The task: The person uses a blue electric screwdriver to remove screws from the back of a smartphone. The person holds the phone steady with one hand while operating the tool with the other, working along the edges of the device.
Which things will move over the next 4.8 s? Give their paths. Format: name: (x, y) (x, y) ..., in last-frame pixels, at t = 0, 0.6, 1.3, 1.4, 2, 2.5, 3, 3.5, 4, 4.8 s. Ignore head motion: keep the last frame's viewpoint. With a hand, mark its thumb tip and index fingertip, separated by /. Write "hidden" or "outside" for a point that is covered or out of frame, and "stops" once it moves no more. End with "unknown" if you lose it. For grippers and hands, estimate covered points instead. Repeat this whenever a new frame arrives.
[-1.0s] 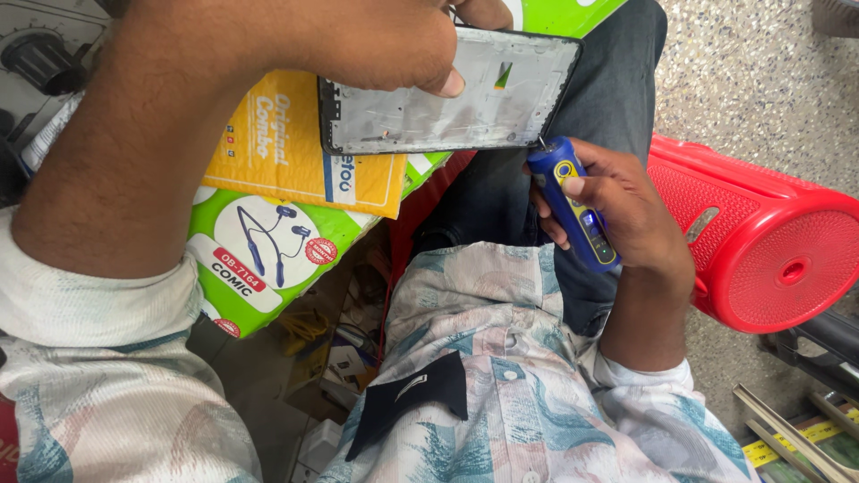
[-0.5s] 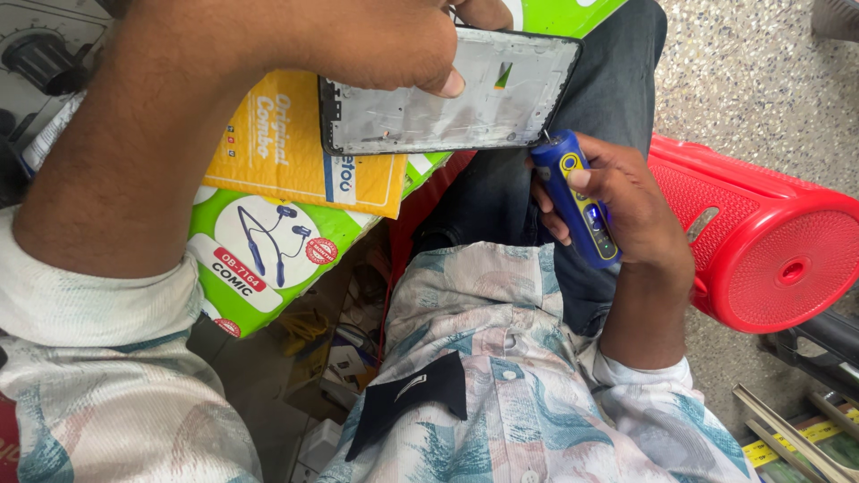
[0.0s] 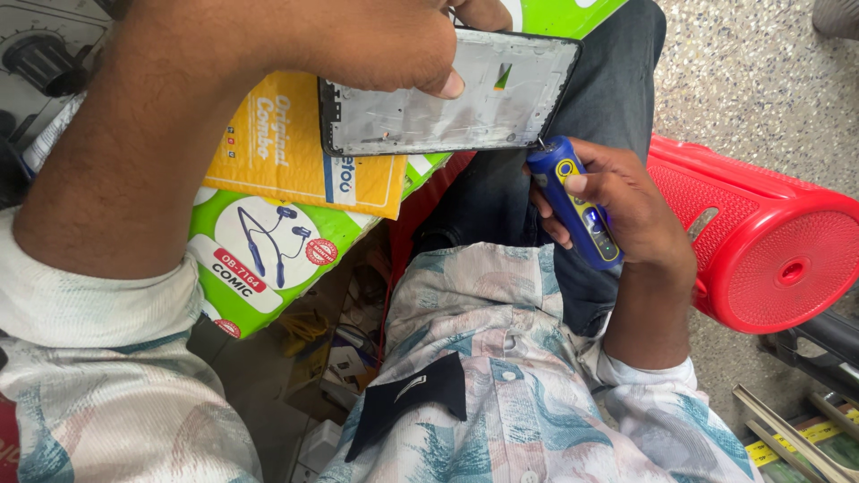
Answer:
smartphone frame with silver plate: (450, 94) (449, 95) (450, 95) (450, 95) (450, 94) (450, 96) (451, 96) (423, 103) stops
blue electric screwdriver: (574, 203) (584, 196) (590, 193) (591, 192) (589, 190) (592, 188) (594, 187) (574, 203) (577, 200) (570, 207)
left hand: (442, 77)/(483, 28) (441, 77)/(479, 23) (440, 77)/(481, 28) (443, 76)/(483, 26) (439, 72)/(462, 19) (435, 70)/(459, 17) (432, 72)/(460, 15) (425, 95)/(469, 39) stops
right hand: (574, 184)/(538, 181) (583, 179)/(544, 175) (577, 183)/(556, 186) (576, 183)/(558, 186) (582, 181)/(556, 181) (587, 180)/(557, 179) (588, 179)/(558, 179) (561, 193)/(539, 196) (565, 193)/(540, 194) (566, 197)/(532, 191)

